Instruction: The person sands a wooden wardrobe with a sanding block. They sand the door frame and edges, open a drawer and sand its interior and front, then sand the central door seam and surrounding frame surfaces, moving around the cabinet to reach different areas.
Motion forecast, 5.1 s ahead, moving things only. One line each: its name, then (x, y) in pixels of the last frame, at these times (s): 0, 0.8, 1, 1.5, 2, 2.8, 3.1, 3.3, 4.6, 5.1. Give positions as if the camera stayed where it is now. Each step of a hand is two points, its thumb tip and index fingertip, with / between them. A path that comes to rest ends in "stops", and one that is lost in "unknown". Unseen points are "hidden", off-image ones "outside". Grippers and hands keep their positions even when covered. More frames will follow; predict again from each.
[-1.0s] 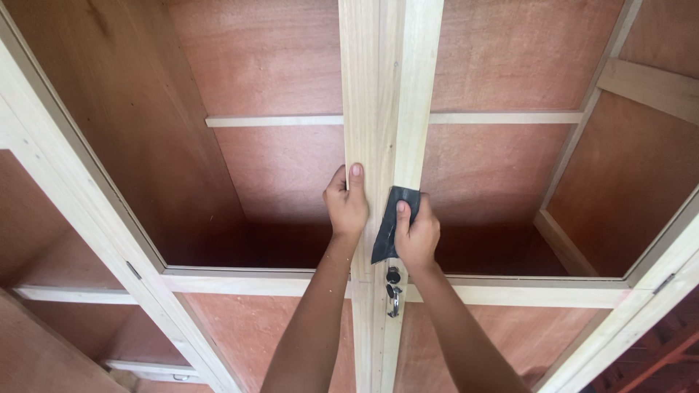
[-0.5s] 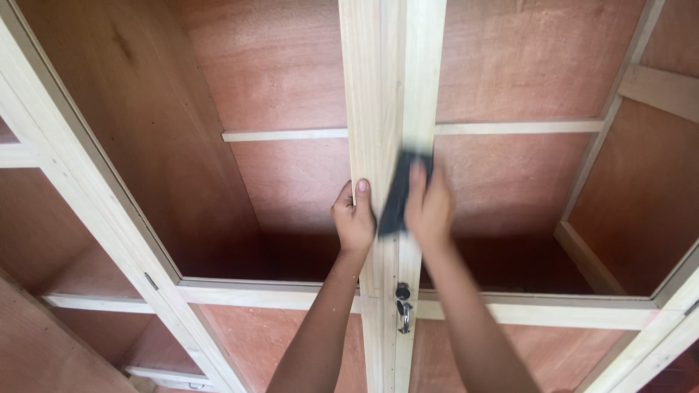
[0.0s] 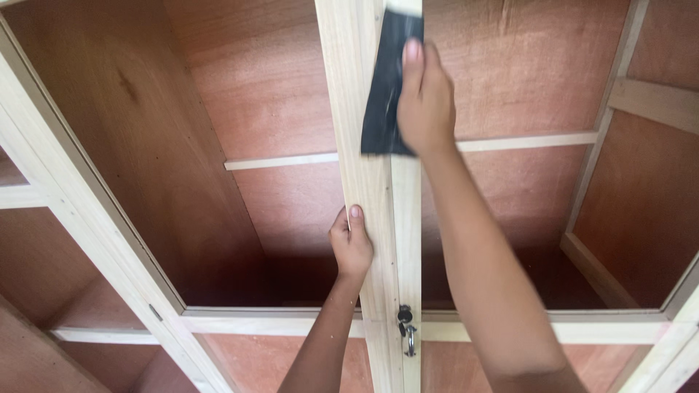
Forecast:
dark sandpaper sanding block: (391, 83) (420, 293) (413, 191) (408, 161) (397, 136) (414, 282) (362, 282) (343, 269) (365, 285) (363, 261)
left hand: (356, 205)/(367, 207) (347, 207)/(362, 216) (348, 208)/(363, 213) (355, 204)/(368, 214) (359, 202)/(370, 200) (402, 289)/(386, 268) (356, 275)/(341, 268) (357, 255)/(308, 241) (361, 252)/(354, 240) (354, 235)/(349, 223)
right hand: (415, 65)/(409, 68) (423, 234)/(402, 224) (437, 171)/(411, 150) (436, 148)/(420, 128) (406, 102)/(429, 67) (417, 270)/(431, 250) (381, 269)/(384, 239) (370, 258)/(371, 235) (414, 249)/(407, 249) (413, 251)/(406, 251)

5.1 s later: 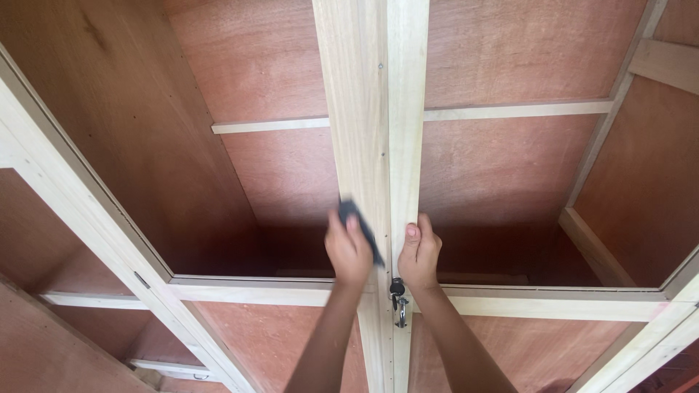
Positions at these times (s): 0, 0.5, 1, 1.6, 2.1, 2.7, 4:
dark sandpaper sanding block: (359, 231) (356, 204) (348, 125) (350, 176) (349, 108) (357, 88) (362, 252)
left hand: (351, 204)/(346, 192) (347, 188)/(346, 179) (340, 126)/(331, 114) (339, 172)/(341, 152) (337, 123)/(338, 109) (366, 114)/(325, 88) (376, 248)/(342, 224)

